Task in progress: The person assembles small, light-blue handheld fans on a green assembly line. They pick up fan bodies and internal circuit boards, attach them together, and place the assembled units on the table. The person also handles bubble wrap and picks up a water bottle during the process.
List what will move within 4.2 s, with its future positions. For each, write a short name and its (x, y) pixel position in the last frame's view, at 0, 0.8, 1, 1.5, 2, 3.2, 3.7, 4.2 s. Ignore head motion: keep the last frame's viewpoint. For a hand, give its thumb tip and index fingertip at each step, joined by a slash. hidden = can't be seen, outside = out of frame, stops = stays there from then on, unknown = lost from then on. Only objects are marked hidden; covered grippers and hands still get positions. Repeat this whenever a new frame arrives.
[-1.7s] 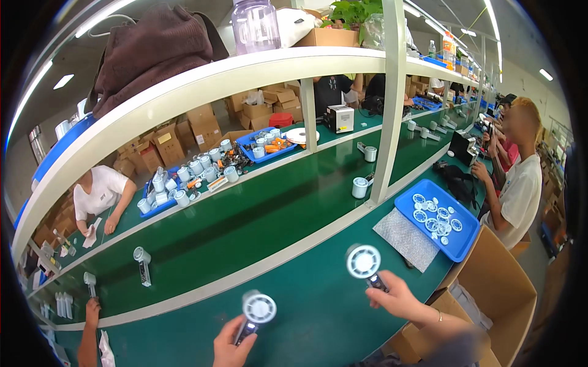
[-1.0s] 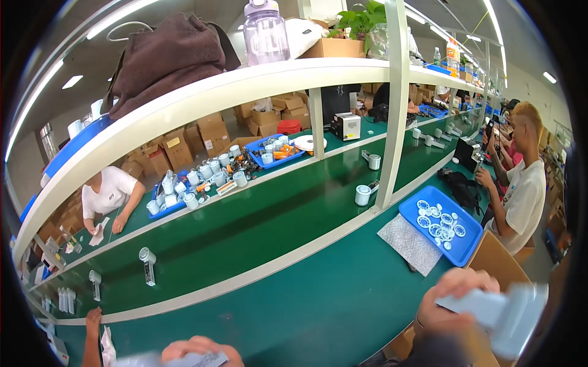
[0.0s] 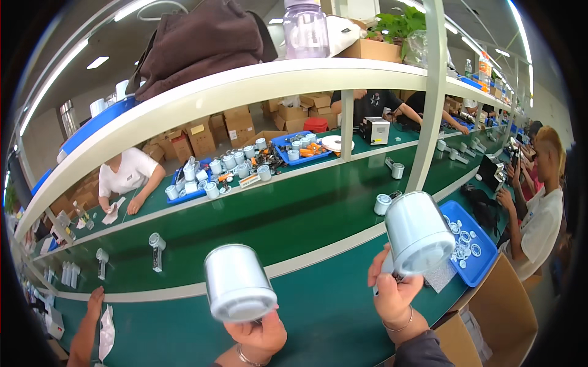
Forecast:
light-blue handheld fan: (241, 289) (232, 328) (234, 306) (219, 324) (220, 306) (170, 322) (179, 343) (236, 265)
light-blue handheld fan: (413, 240) (456, 297) (444, 287) (464, 283) (515, 335) (481, 272) (481, 285) (431, 236)
left hand: (266, 313)/(244, 299) (260, 315)/(250, 303) (264, 330)/(248, 309) (260, 335)/(231, 316) (219, 335)/(235, 312) (209, 348)/(170, 314) (210, 353)/(178, 325) (234, 298)/(230, 270)
right hand: (394, 279)/(398, 252) (409, 309)/(423, 267) (397, 300)/(410, 267) (426, 314)/(438, 275) outside/(481, 333) (440, 289)/(446, 255) (446, 318)/(463, 278) (455, 271)/(408, 275)

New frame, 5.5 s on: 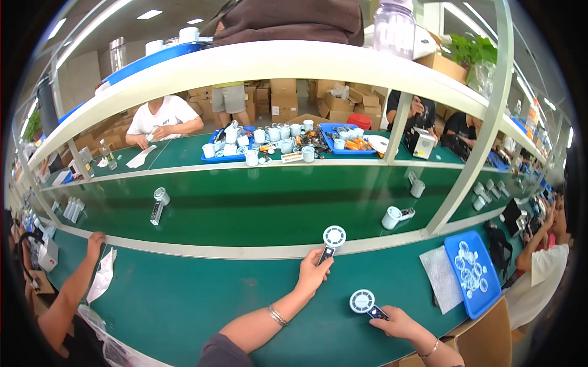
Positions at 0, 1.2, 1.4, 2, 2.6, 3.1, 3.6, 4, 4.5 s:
light-blue handheld fan: (332, 243) (331, 242) (327, 239) (306, 225) (294, 211) (296, 202) (298, 204) (276, 202) (269, 203)
light-blue handheld fan: (367, 306) (386, 217) (375, 206) (343, 195) (327, 189) (333, 190) stops
light-blue handheld fan: (396, 217) (396, 217) (396, 217) (396, 217) (396, 217) (396, 217) (378, 221) (376, 217) (325, 219)
left hand: (333, 260)/(326, 251) (331, 256)/(330, 251) (324, 254)/(323, 248) (306, 243)/(303, 234) (299, 229)/(290, 222) (291, 214)/(286, 208) (297, 224)/(288, 211) (268, 216)/(265, 214) (329, 237)/(332, 236)
right hand: (373, 323)/(376, 319) (414, 241)/(400, 234) (395, 229)/(382, 227) (347, 214)/(341, 222) (320, 207)/(323, 215) (327, 208)/(334, 208) (392, 224)/(387, 214) (385, 233)/(391, 228) (331, 245)/(336, 238)

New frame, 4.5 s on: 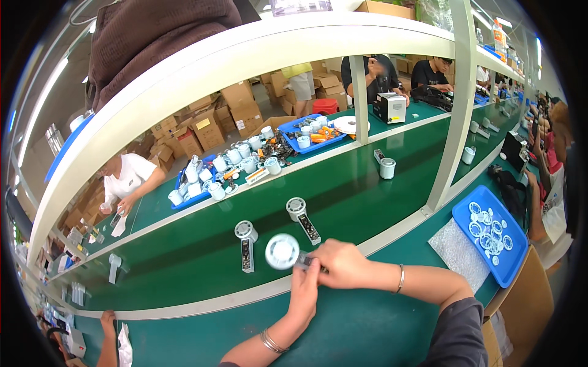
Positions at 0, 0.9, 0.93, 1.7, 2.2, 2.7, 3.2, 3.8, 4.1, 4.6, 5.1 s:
light-blue handheld fan: (292, 255) (319, 303) (320, 303) (328, 293) (314, 299) (301, 286) (301, 289) (304, 288) stops
light-blue handheld fan: (385, 165) (380, 166) (380, 166) (380, 299) (390, 306) (353, 283) (352, 271) (344, 282) stops
left hand: (312, 262)/(317, 257) (335, 319)/(331, 309) (336, 320)/(332, 308) (336, 311)/(324, 296) (317, 308)/(319, 306) (308, 295)/(311, 294) (307, 300)/(311, 296) (310, 301)/(311, 295) stops
right hand: (317, 271)/(321, 261) (379, 177)/(385, 161) (379, 177)/(385, 162) (390, 310)/(391, 294) (390, 286)/(386, 277) (354, 294)/(366, 291) (354, 284)/(355, 281) (351, 292)/(349, 284) (352, 291)/(349, 282) stops

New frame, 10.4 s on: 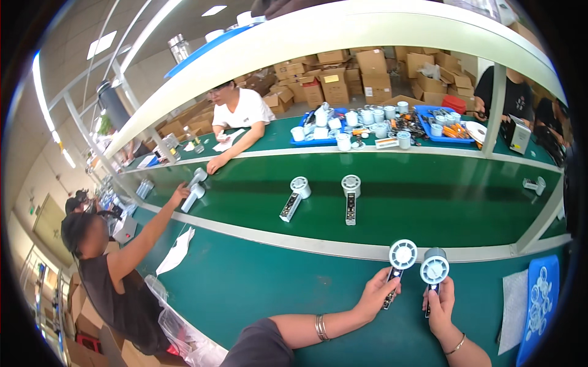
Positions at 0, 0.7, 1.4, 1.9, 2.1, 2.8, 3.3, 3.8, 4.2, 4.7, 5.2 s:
light-blue handheld fan: (433, 276) (437, 274) (435, 272) (435, 271) (434, 270) (434, 271) (434, 271) (430, 271) (427, 282) (442, 296) (442, 296)
right hand: (431, 292)/(437, 275) (436, 289)/(441, 273) (433, 289)/(436, 276) (434, 288)/(438, 274) (433, 287)/(437, 273) (433, 287)/(437, 273) (433, 287)/(437, 273) (427, 286)/(430, 276) (428, 293)/(428, 290) (465, 285)/(472, 271) unknown

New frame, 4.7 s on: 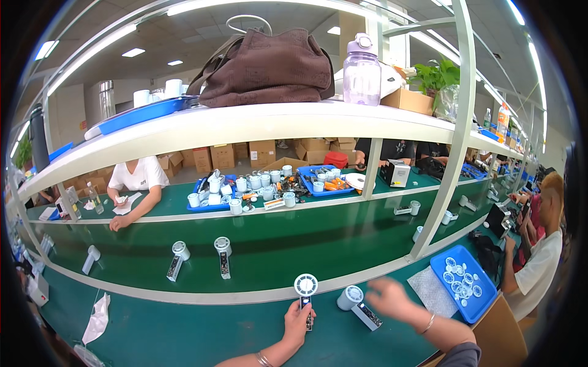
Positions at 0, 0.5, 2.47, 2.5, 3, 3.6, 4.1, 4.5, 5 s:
light-blue handheld fan: (306, 294) (308, 295) (316, 291) (317, 291) (311, 291) (309, 290) (307, 291) (304, 292) (295, 312)
translucent purple water bottle: (362, 72) (364, 75) (385, 120) (395, 106) (383, 77) (377, 77) (377, 77) (377, 77) hidden
left hand: (308, 305)/(308, 304) (310, 306)/(310, 305) (313, 302)/(314, 302) (318, 302)/(319, 302) (315, 303)/(316, 302) (313, 302)/(314, 302) (311, 303)/(313, 305) (306, 305)/(308, 305) (293, 326)/(292, 320)
right hand: (369, 293)/(370, 282) (360, 67)/(388, 67) (398, 142)/(394, 114) (410, 130)/(408, 107) (375, 62)/(391, 71) (403, 70)/(424, 68) (362, 314)/(371, 295) (352, 317)/(355, 309) (360, 320)/(363, 312)

